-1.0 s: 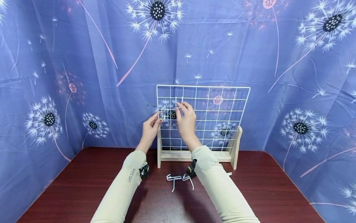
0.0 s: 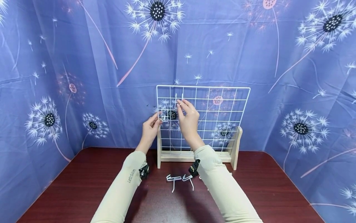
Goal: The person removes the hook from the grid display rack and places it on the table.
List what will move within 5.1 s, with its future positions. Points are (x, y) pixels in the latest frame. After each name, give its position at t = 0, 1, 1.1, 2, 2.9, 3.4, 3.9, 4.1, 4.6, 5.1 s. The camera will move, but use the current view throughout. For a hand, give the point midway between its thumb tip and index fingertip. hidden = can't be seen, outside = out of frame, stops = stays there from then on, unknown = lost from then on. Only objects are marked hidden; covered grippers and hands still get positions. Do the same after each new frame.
white metal hook: (177, 102) (190, 111) (191, 112) (198, 128) (202, 145) (203, 152) (204, 162) (203, 166) (203, 176) (202, 185)
right hand: (179, 102) (191, 113) (193, 115) (201, 131) (205, 149) (207, 158) (207, 170) (207, 173) (207, 184) (205, 192)

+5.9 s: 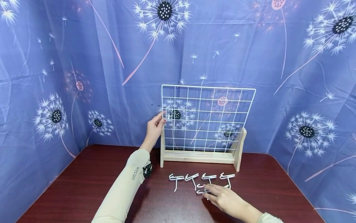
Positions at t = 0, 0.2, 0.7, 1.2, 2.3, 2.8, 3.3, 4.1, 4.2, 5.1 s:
right hand: (207, 197) (207, 196) (208, 199) (208, 200) (196, 180) (188, 160) (185, 145) (180, 131) (179, 129) (171, 119)

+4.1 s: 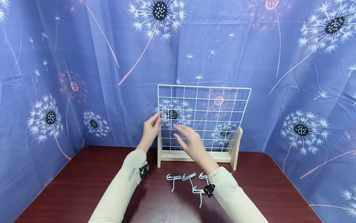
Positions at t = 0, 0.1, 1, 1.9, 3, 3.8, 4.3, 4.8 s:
white metal hook: (166, 115) (166, 115) (166, 115) (164, 116) (163, 115) (165, 116) (170, 116) (176, 122)
right hand: (176, 131) (175, 129) (167, 119) (164, 117) (167, 115) (167, 116) (173, 119) (179, 123)

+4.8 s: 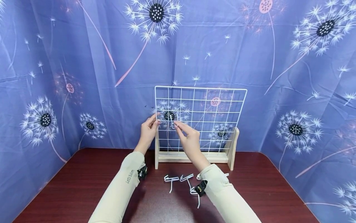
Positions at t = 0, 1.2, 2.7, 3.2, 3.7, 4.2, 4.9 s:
white metal hook: (173, 123) (177, 138) (182, 167) (180, 177) (181, 183) (182, 189) (181, 191)
right hand: (176, 124) (181, 142) (185, 174) (185, 184) (184, 190) (184, 196) (184, 199)

